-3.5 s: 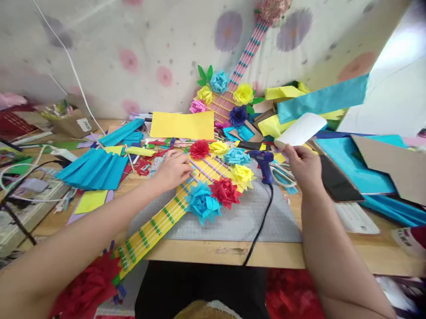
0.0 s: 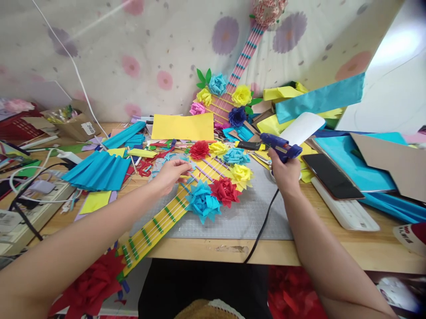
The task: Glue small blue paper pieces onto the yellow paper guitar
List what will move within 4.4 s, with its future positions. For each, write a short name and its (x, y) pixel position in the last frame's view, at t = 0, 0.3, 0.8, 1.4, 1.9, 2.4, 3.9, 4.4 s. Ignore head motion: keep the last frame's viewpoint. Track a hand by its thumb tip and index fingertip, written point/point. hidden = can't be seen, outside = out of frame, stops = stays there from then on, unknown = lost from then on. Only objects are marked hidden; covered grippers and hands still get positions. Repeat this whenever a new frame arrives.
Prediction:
dark blue hot glue gun: (281, 146) (262, 158) stops
small blue paper piece: (191, 167) (181, 167) (175, 171) (175, 171) (178, 169) (179, 169) (180, 165) (181, 166)
left hand: (196, 166)/(190, 167) (186, 169)/(178, 167) (177, 172)/(170, 171) (178, 176)/(173, 174) (179, 173)/(176, 172) (179, 172)/(175, 171) (183, 168)/(172, 162) (184, 168)/(172, 161)
right hand: (268, 150)/(268, 153) (252, 161)/(256, 165) (262, 152)/(274, 147) (244, 143)/(248, 143) (265, 148)/(266, 150) (263, 149)/(265, 151) (260, 151)/(262, 153) (261, 151)/(263, 153)

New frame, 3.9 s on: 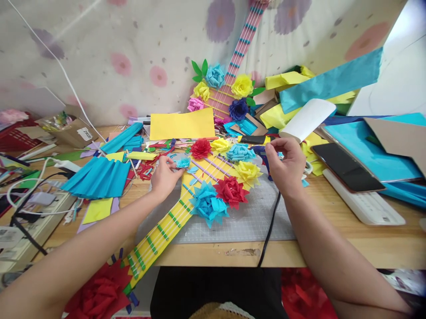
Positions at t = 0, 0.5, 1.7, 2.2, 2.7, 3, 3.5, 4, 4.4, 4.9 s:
left hand: (184, 169)/(173, 163) (186, 169)/(173, 162) (185, 178)/(185, 176) (192, 173)/(188, 178) (190, 172)/(192, 172) (197, 171)/(197, 171) (200, 169)/(199, 170) (199, 173)/(196, 168) (195, 176)/(193, 170) (207, 167)/(198, 167)
right hand: (268, 146)/(269, 149) (268, 146)/(270, 149) (243, 158)/(244, 161) (240, 160)/(241, 164) (239, 160)/(240, 166) (232, 163)/(233, 163) (204, 171)/(203, 162) (202, 171)/(200, 163) (206, 166)/(206, 162) (198, 168)/(201, 164)

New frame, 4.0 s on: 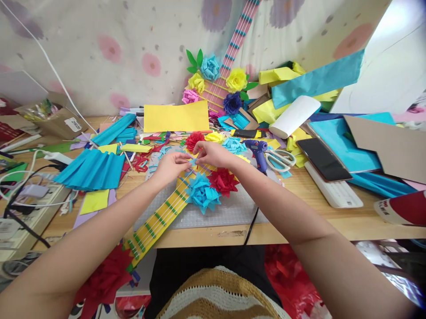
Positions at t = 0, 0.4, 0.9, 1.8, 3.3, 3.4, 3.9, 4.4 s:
dark blue hot glue gun: (258, 150) (258, 150) (258, 150) (258, 148) (225, 150) stops
left hand: (193, 165)/(191, 160) (190, 168)/(188, 163) (202, 160)/(193, 159) stops
right hand: (196, 164)/(195, 156) (200, 159)/(201, 155) (193, 161)/(196, 156) (247, 156)/(257, 159) (220, 160)/(224, 157) (220, 160)/(227, 159) (219, 158)/(223, 156) (220, 161)/(221, 156)

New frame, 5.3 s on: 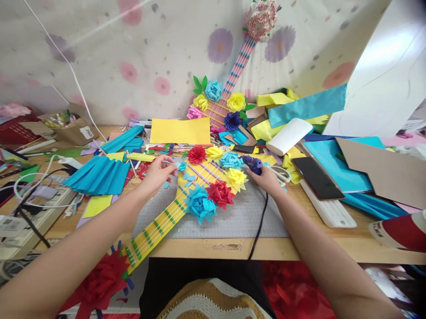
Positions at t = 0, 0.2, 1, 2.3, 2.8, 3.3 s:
small blue paper piece: (178, 165) (181, 166) (187, 160) (187, 164) stops
left hand: (180, 166)/(173, 163) (184, 166)/(177, 165) (191, 180)/(193, 158) (182, 167)/(184, 166) (181, 167)/(183, 167) (183, 168)/(188, 162)
right hand: (247, 170)/(252, 167) (251, 155)/(258, 147) (191, 158)/(193, 159) (192, 168)/(190, 165) (194, 168)/(191, 167) unknown

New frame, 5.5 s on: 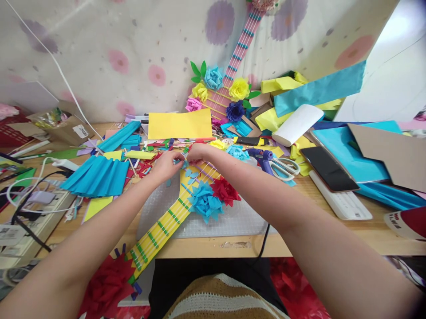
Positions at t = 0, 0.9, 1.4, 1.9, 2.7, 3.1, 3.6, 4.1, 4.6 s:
dark blue hot glue gun: (263, 157) (263, 157) (263, 157) (263, 157) (263, 157) (263, 157) (263, 157) (263, 152) (236, 152)
small blue paper piece: hidden hidden hidden hidden hidden (188, 172) (189, 169) (196, 173) (198, 174)
left hand: (182, 162)/(184, 161) (181, 162)/(184, 162) (180, 158)/(182, 156) (177, 159)/(179, 157) (185, 175)/(185, 175) (188, 172)/(184, 174) (190, 167)/(183, 175) (198, 164)/(192, 173) (202, 169)/(198, 176)
right hand: (189, 163)/(189, 165) (191, 164)/(185, 156) (188, 164)/(185, 155) (201, 157)/(200, 153) (232, 155)/(233, 154) (253, 140)/(256, 140) (266, 152)/(267, 155) (254, 156)/(262, 161) (229, 163)/(234, 162)

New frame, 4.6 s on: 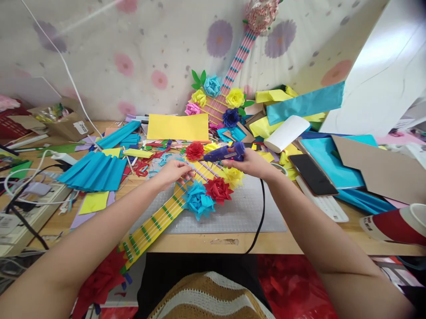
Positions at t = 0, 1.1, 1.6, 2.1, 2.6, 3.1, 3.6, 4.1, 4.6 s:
dark blue hot glue gun: (228, 153) (220, 156) (221, 157) (232, 152) (252, 161) stops
small blue paper piece: (193, 173) (195, 166) (195, 164) (191, 164) (178, 163) (176, 165) (180, 159) (178, 158) (183, 166)
left hand: (197, 168)/(193, 175) (194, 168)/(194, 175) (194, 168)/(194, 175) (194, 165)/(191, 171) (182, 166)/(176, 166) (180, 166)/(177, 170) (181, 159)/(180, 159) (177, 156)/(177, 160) (182, 171)/(180, 168)
right hand: (222, 163)/(227, 163) (214, 165)/(218, 164) (215, 167)/(217, 164) (226, 160)/(229, 158) (245, 165)/(249, 170) (249, 149)/(261, 141) (183, 163)/(179, 156) (181, 160)/(181, 163) (185, 168)/(187, 168)

